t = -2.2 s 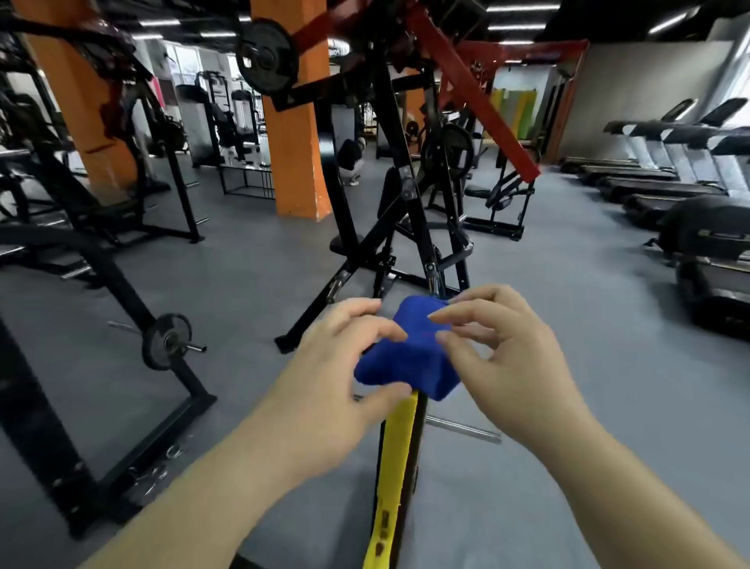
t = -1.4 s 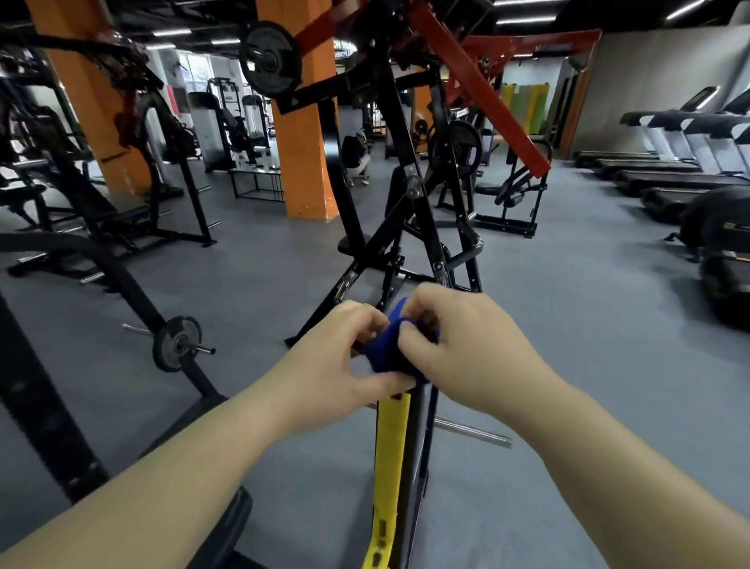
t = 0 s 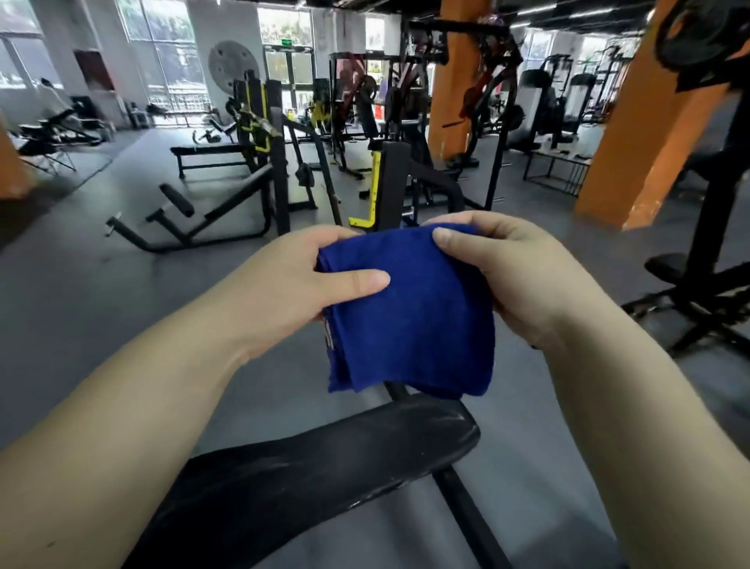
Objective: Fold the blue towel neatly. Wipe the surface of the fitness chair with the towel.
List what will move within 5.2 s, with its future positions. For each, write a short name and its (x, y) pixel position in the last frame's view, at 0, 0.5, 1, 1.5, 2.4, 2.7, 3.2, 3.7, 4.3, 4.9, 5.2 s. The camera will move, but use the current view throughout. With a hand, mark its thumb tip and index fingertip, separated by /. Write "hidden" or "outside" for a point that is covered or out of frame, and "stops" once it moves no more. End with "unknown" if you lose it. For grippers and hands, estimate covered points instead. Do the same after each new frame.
blue towel: (410, 312) (370, 286) (410, 264) (411, 357) (418, 425) (416, 440) (437, 435) (464, 393) (447, 389) (444, 386) (428, 389)
left hand: (390, 279)/(390, 247) (356, 253)/(371, 234) (399, 255)/(406, 231) (401, 351)/(400, 348) (417, 411)/(425, 414) (416, 433)/(420, 432) (436, 420)/(433, 409) (428, 455)/(431, 447) (429, 429)/(430, 420) (416, 398)/(415, 405) (413, 396)/(413, 398)
right hand: (433, 234)/(418, 231) (409, 255)/(425, 248) (439, 259)/(435, 245) (426, 350)/(426, 351) (418, 417)/(416, 415) (418, 435)/(419, 435) (440, 428)/(439, 427) (463, 396)/(467, 395) (449, 391)/(448, 384) (447, 389)/(447, 383) (431, 394)/(428, 389)

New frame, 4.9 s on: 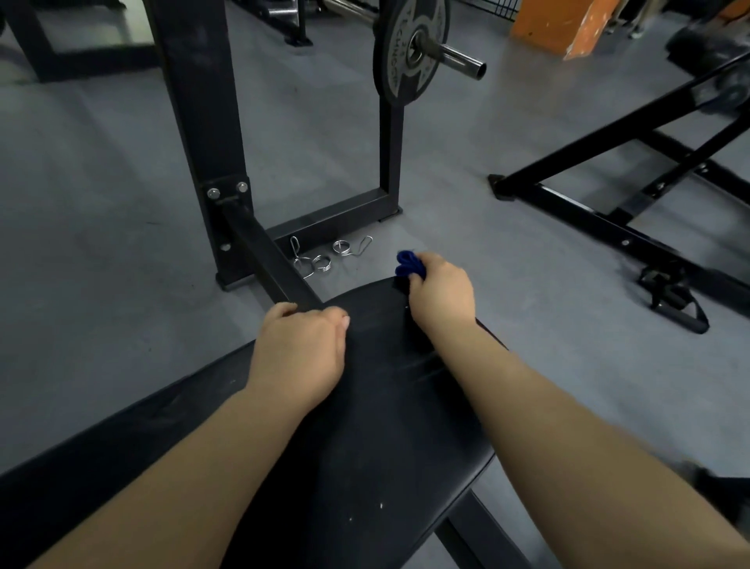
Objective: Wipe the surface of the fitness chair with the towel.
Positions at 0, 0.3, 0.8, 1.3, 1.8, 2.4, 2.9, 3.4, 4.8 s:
blue towel: (409, 265) (369, 279) (383, 277) (402, 275) (411, 280) (413, 285) (411, 292) (418, 287) (469, 335)
left hand: (337, 312)/(337, 330) (327, 309)/(327, 312) (328, 323)/(331, 315) (269, 352)/(266, 328) (243, 380)/(251, 375) (242, 359)/(251, 354) (244, 370)/(260, 350) (299, 374)/(300, 335) (362, 387)/(325, 351)
right hand: (419, 270)/(414, 256) (380, 292)/(368, 278) (394, 289)/(381, 270) (415, 284)/(405, 264) (428, 287)/(417, 269) (432, 294)/(420, 272) (434, 301)/(417, 282) (436, 293)/(419, 277) (491, 343)/(470, 321)

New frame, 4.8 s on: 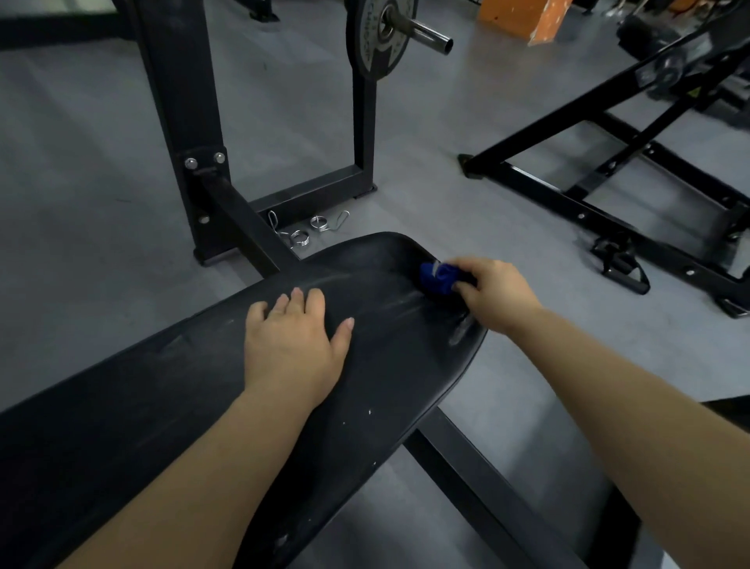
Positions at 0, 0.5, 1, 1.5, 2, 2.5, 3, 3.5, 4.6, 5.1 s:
blue towel: (441, 279) (448, 282) (461, 281) (466, 290) (461, 303) (454, 331) (429, 362) (417, 378) (388, 368) (386, 395)
left hand: (349, 318)/(314, 293) (349, 311)/(311, 278) (348, 319)/(313, 313) (343, 320)/(307, 317) (342, 322)/(303, 296) (331, 323)/(303, 301) (324, 322)/(304, 290) (319, 321)/(304, 289) (322, 330)/(308, 292) (304, 347)/(301, 311)
right hand: (459, 285)/(442, 267) (470, 292)/(451, 272) (481, 291)/(461, 272) (484, 304)/(465, 283) (480, 323)/(463, 295) (474, 356)/(458, 322) (450, 401)/(428, 368) (444, 407)/(420, 374) (413, 382)/(391, 347) (420, 420)/(388, 384)

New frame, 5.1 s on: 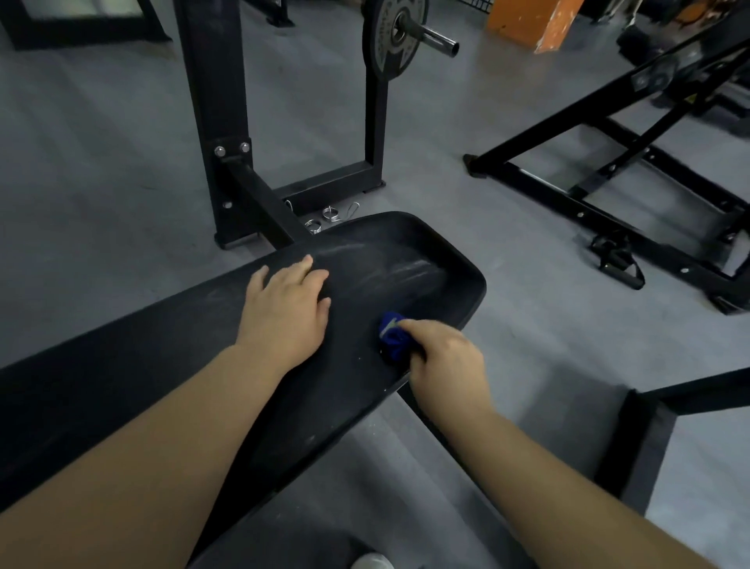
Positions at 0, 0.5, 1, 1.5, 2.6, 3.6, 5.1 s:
blue towel: (395, 336) (396, 328) (410, 310) (466, 265) (390, 302) (407, 287) (418, 258)
left hand: (326, 295)/(324, 267) (313, 302)/(317, 289) (304, 292)/(319, 279) (308, 279)/(321, 271) (311, 283)/(320, 267) (293, 296)/(314, 260) (288, 300)/(314, 260)
right hand: (423, 356)/(397, 326) (426, 345)/(399, 314) (433, 328)/(413, 295) (480, 282)/(467, 255) (412, 316)/(392, 286) (427, 307)/(414, 285) (435, 274)/(421, 250)

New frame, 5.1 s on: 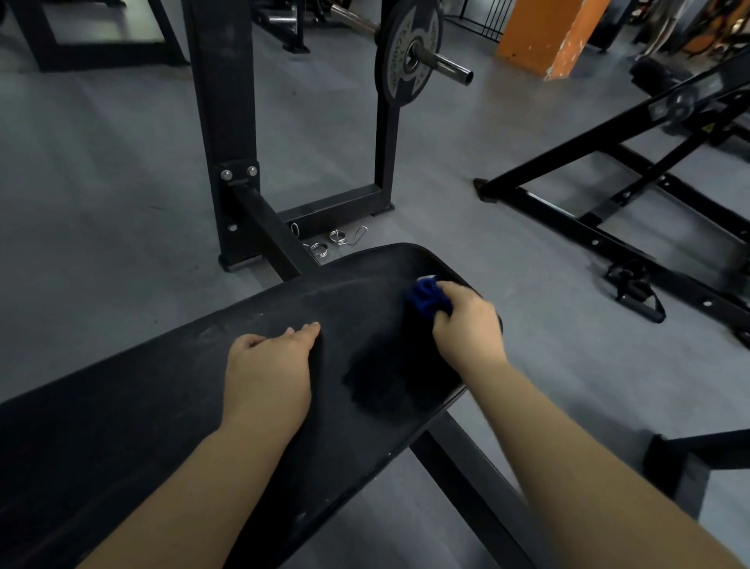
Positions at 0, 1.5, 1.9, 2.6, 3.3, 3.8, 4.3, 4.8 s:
blue towel: (429, 297) (353, 358) (368, 353) (426, 277) (409, 271) (381, 282) (373, 276) (325, 286)
left hand: (285, 344)/(316, 300) (292, 342)/(314, 299) (288, 343)/(311, 298) (291, 342)/(312, 300) (302, 332)/(315, 299) (293, 336)/(311, 296) (287, 342)/(310, 295) (289, 343)/(308, 298)
right hand: (447, 315)/(432, 287) (379, 374)/(350, 341) (399, 371)/(370, 335) (443, 298)/(434, 275) (428, 288)/(416, 263) (400, 297)/(386, 271) (391, 293)/(383, 267) (342, 296)/(330, 268)

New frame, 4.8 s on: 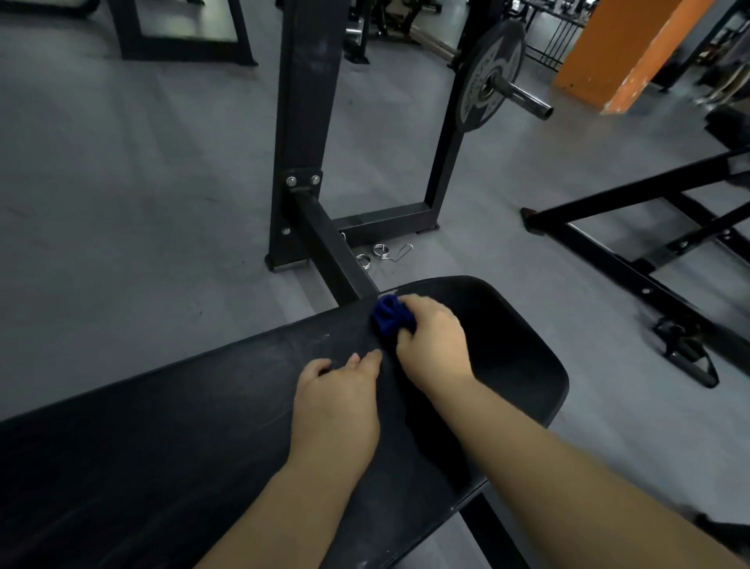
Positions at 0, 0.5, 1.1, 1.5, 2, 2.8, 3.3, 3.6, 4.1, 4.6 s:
blue towel: (393, 314) (407, 290) (378, 281) (357, 283) (303, 307) (360, 308) (321, 336) (373, 327) (372, 342) (348, 386)
left hand: (358, 372)/(381, 327) (366, 383)/(383, 335) (299, 362)/(302, 341) (292, 363)/(301, 347) (289, 366)/(299, 351) (239, 426)/(245, 397) (232, 429)/(243, 396) (236, 428)/(247, 400) (249, 435)/(264, 423) (239, 428)/(263, 398)
right hand: (410, 328)/(400, 297) (426, 306)/(413, 289) (396, 290)/(384, 266) (377, 292)/(363, 268) (317, 313)/(309, 297) (381, 322)/(370, 288) (346, 348)/(329, 308) (399, 337)/(386, 302) (393, 358)/(380, 320) (372, 400)/(354, 357)

